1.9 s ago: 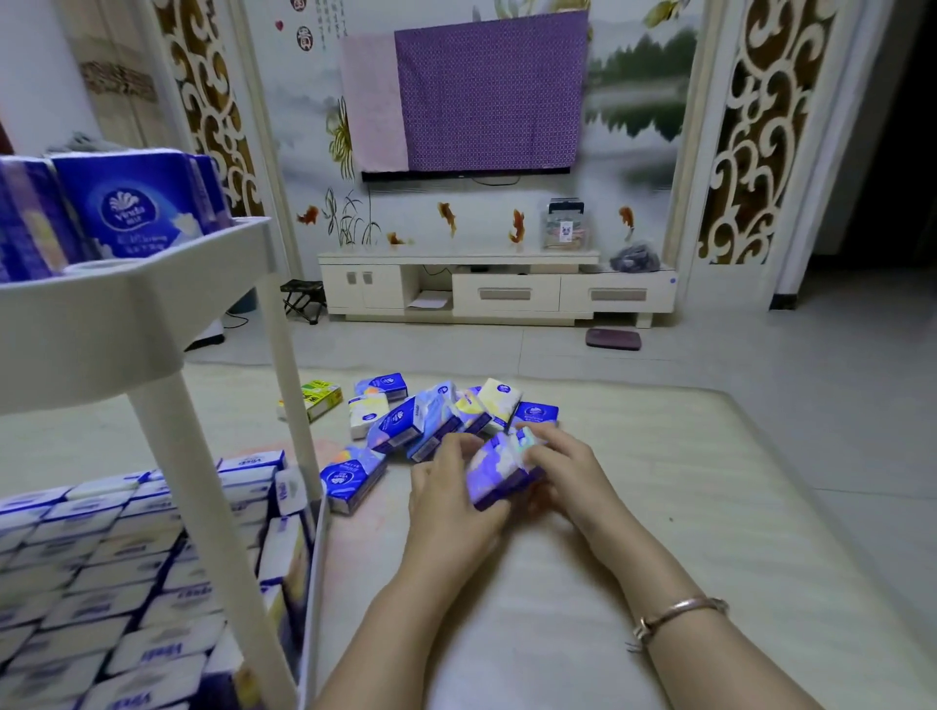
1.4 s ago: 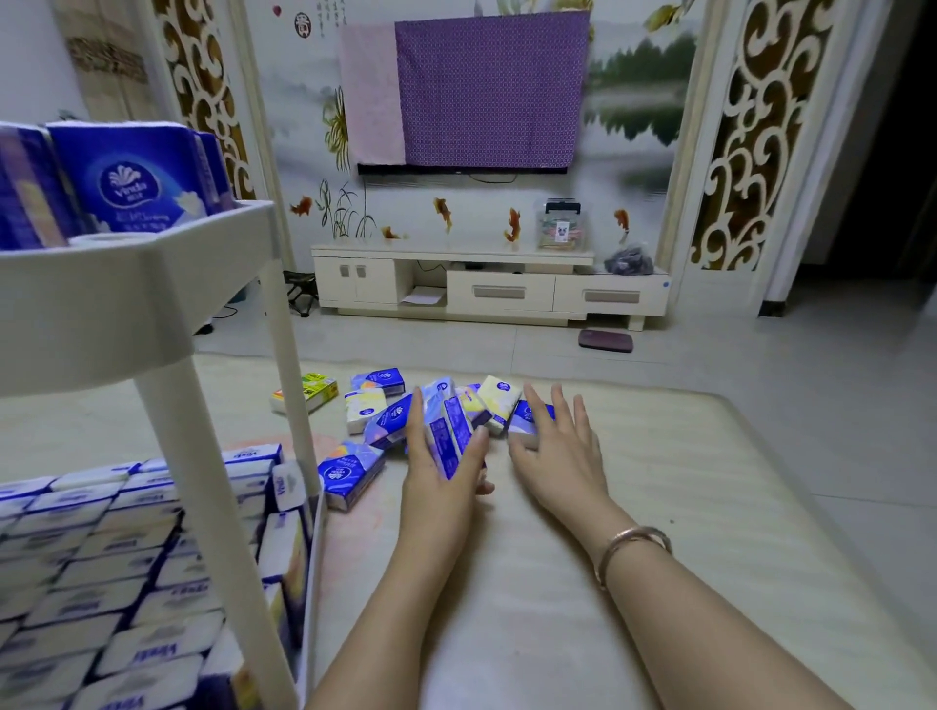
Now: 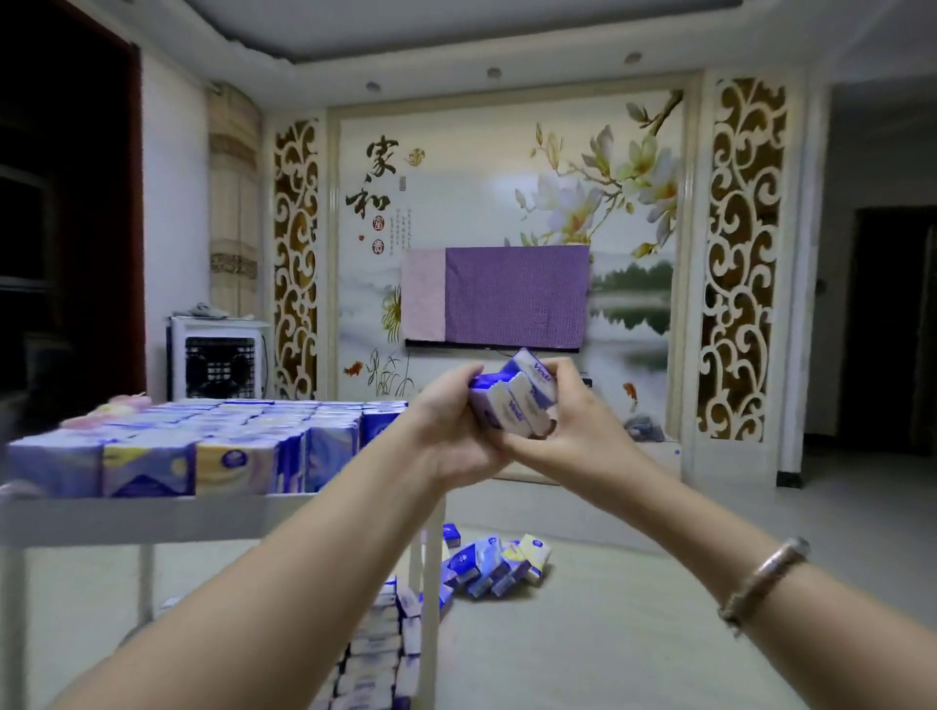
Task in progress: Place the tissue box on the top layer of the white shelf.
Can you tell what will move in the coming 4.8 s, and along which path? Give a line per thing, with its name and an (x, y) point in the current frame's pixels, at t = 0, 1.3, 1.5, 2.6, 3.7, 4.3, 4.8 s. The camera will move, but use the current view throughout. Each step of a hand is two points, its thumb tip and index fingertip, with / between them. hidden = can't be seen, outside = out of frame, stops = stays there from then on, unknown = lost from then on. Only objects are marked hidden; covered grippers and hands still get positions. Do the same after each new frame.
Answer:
bunch of purple and blue tissue packs: (514, 395) (311, 459) (316, 461) hidden (322, 463) stops
bunch of blue tissue packs: (480, 564) (480, 564) (480, 564) (498, 560) (606, 539) (479, 386) (388, 456)
left hand: (491, 370)/(540, 386) (320, 417)/(316, 439) (331, 412)/(326, 437) (521, 599)/(461, 545) (599, 507)/(604, 525) (392, 372)/(412, 375) (327, 420)/(315, 450)
right hand: (486, 435)/(518, 386) (320, 467)/(347, 411) (336, 469)/(368, 398) (537, 564)/(530, 542) (630, 587)/(590, 490) (466, 413)/(478, 363) (383, 471)/(388, 446)

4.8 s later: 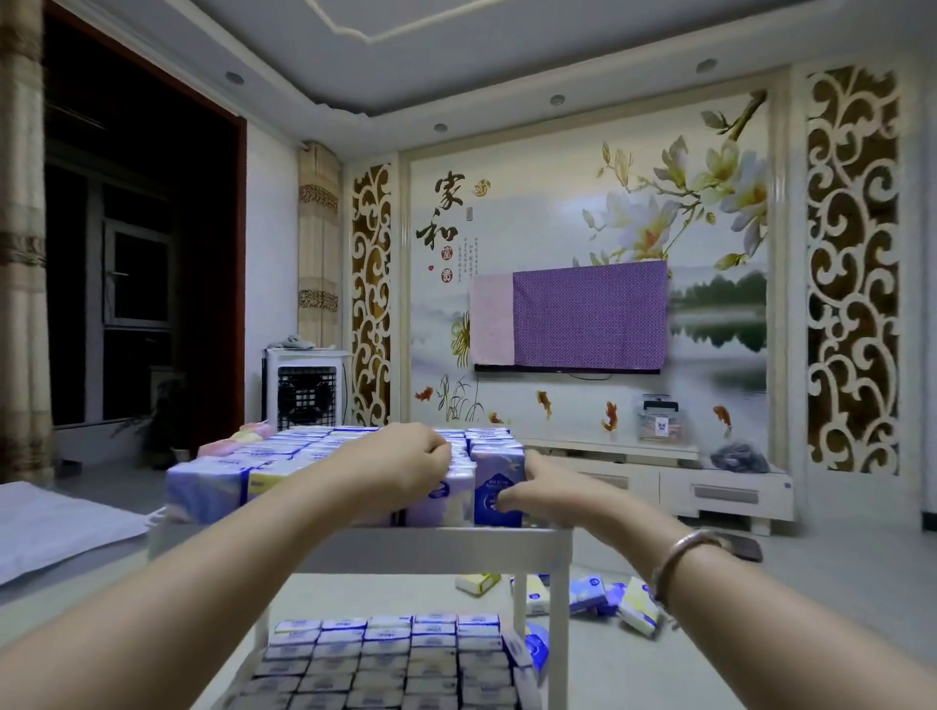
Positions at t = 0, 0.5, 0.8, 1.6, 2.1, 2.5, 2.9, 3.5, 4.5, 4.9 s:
blue tissue pack with orange patch: (537, 646) (537, 646) (537, 646) (537, 646) (591, 650) (592, 632) (609, 630) (595, 645) (671, 556) (683, 476)
light blue tissue pack: (586, 594) (586, 594) (586, 594) (586, 594) (586, 594) (619, 623) (656, 623) (624, 647) (708, 568) (713, 472)
yellow and white tissue pack: (640, 606) (640, 606) (640, 606) (640, 606) (639, 622) (638, 635) (680, 654) (692, 623) (717, 547) (710, 474)
left hand: (439, 449)/(429, 480) (480, 435)/(479, 461) (653, 475)/(652, 492) (590, 670)/(552, 631) (594, 656)/(561, 623) (613, 636)/(579, 614) (612, 616)/(590, 600) (622, 617)/(603, 617) (714, 529)/(686, 527) (689, 432)/(735, 454)
right hand: (494, 504)/(495, 476) (518, 495)/(514, 486) (684, 542)/(662, 509) (683, 654)/(668, 610) (591, 603)/(600, 556) (615, 642)/(627, 617) (658, 650)/(668, 622) (684, 624)/(689, 595) (726, 529)/(714, 550) (717, 511)/(703, 447)

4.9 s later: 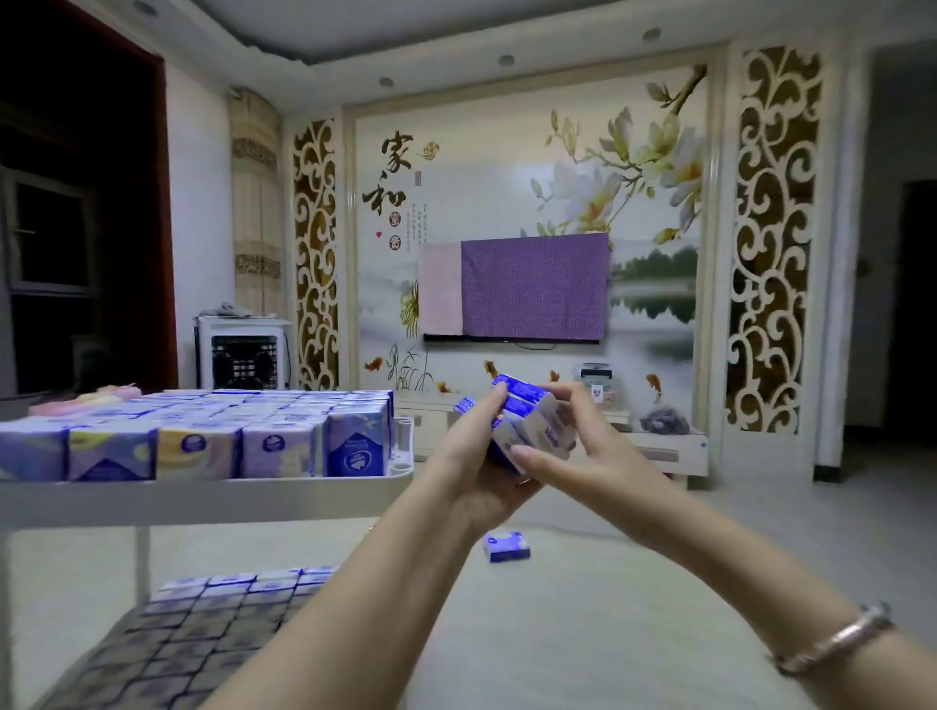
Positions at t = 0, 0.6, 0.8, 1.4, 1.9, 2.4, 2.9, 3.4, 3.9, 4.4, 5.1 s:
blue tissue pack with orange patch: (498, 425) (379, 399) (369, 438) (350, 444) hidden hidden hidden hidden hidden hidden hidden
light blue tissue pack: (521, 420) (381, 389) (367, 425) hidden hidden hidden hidden hidden hidden hidden hidden
yellow and white tissue pack: (542, 425) (381, 378) (362, 413) hidden hidden hidden hidden hidden hidden hidden hidden
purple and blue tissue pack: (507, 547) (507, 547) (507, 547) (507, 547) (507, 547) (507, 547) (507, 547) (510, 551) (521, 538) (587, 511) (376, 424)
cream and yellow tissue pack: (433, 544) (433, 544) (433, 544) (433, 544) (433, 544) (433, 544) (433, 544) (442, 520) (455, 525) (512, 494) (258, 354)
dark blue tissue pack: (442, 524) (442, 524) (442, 524) (442, 524) (442, 524) (442, 524) (442, 524) (442, 524) (457, 535) (529, 506) (304, 382)
left hand: (515, 386)/(554, 405) (302, 398)/(326, 379) (296, 439)/(298, 436) (311, 438)/(305, 442) (452, 421)/(470, 418) (495, 566)/(492, 541) (468, 551)/(442, 532) (458, 532)/(433, 518) (468, 539)/(447, 523) (546, 493)/(516, 490) (326, 355)/(287, 329)
right hand: (510, 452)/(517, 398) (373, 399)/(372, 372) (349, 421)/(353, 407) (351, 375)/(333, 414) (522, 429)/(495, 454) (589, 558)/(572, 558) (496, 542)/(495, 512) (503, 554)/(507, 532) (514, 541)/(516, 523) (594, 483)/(576, 509) (383, 405)/(388, 386)

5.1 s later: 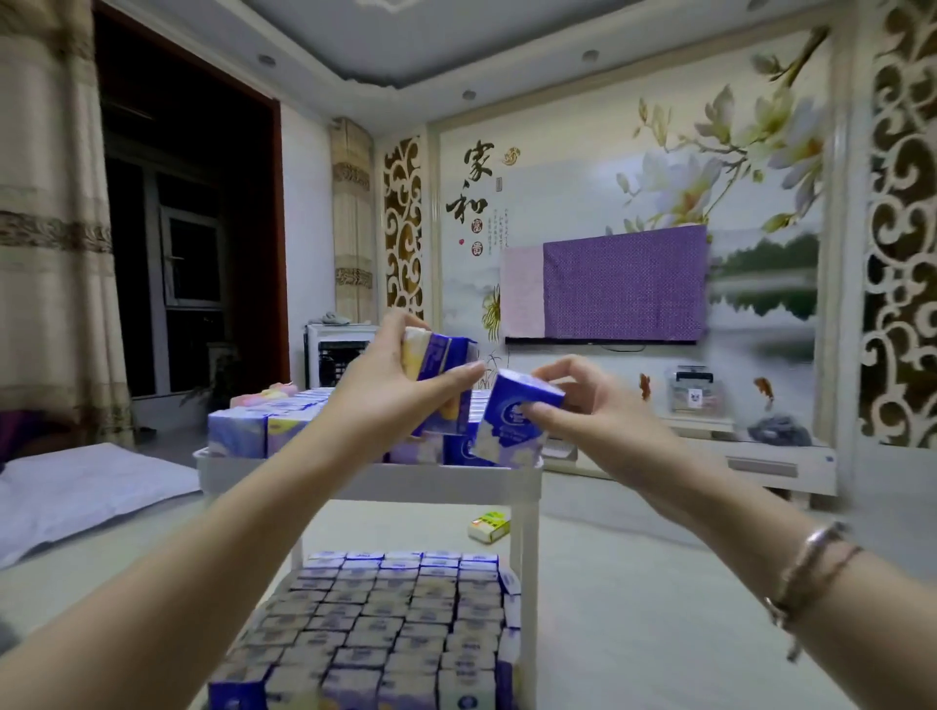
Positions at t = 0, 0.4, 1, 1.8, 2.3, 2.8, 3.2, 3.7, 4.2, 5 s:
yellow-green tissue pack: (489, 527) (489, 527) (489, 527) (489, 527) (489, 527) (489, 527) (489, 527) (489, 527) (489, 527) (608, 547)
purple and blue tissue pack: (517, 419) (475, 424) (473, 442) stops
cream and yellow tissue pack: (423, 356) (399, 373) (392, 381) (348, 379) (500, 364) (533, 409) (525, 417) (517, 412) stops
dark blue tissue pack: (451, 381) (427, 394) (426, 388) (411, 439) hidden hidden hidden (411, 440) stops
left hand: (481, 356)/(442, 334) (449, 369)/(414, 350) (447, 379)/(410, 360) (390, 357)/(357, 352) (544, 403)/(512, 347) (487, 398)/(473, 423) (483, 401)/(473, 418) (649, 496)/(651, 493) (558, 552)/(552, 539) (629, 553)/(595, 525)
right hand: (524, 401)/(528, 385) (469, 408)/(476, 386) (415, 416)/(406, 343) (418, 419)/(416, 423) (503, 346)/(507, 316) (545, 378)/(558, 382) (526, 378)/(515, 408) (725, 499)/(699, 503) (654, 542)/(638, 534) (644, 549)/(636, 541)

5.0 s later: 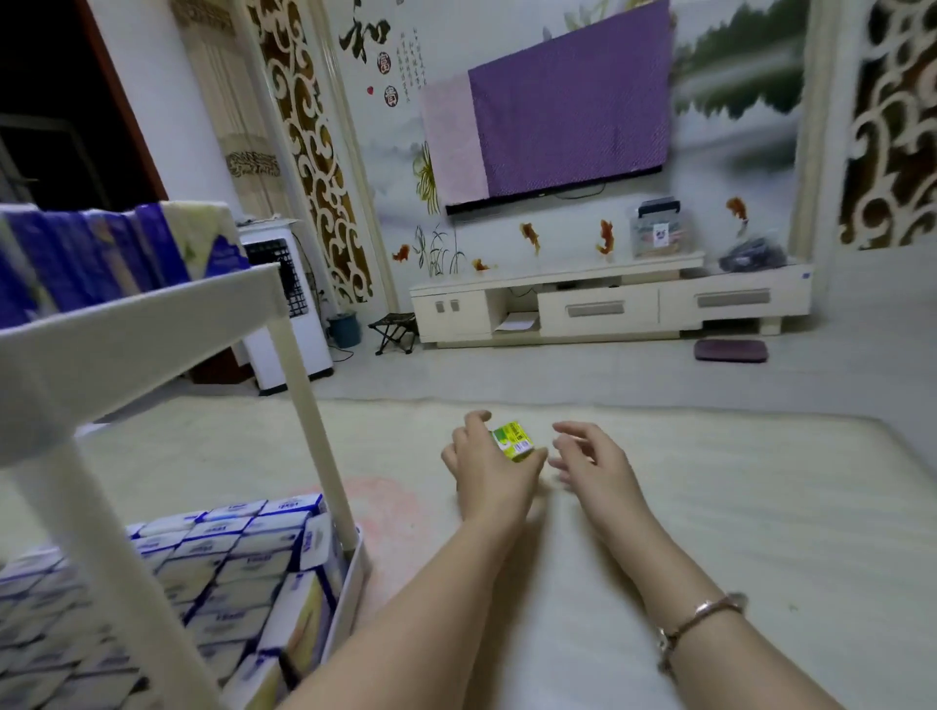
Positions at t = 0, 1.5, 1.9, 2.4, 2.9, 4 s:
white two-tier shelf: (168, 476) (168, 476) (168, 476) (168, 476) (145, 550) (667, 398)
yellow-green tissue pack: (511, 439) outside outside (101, 214) stops

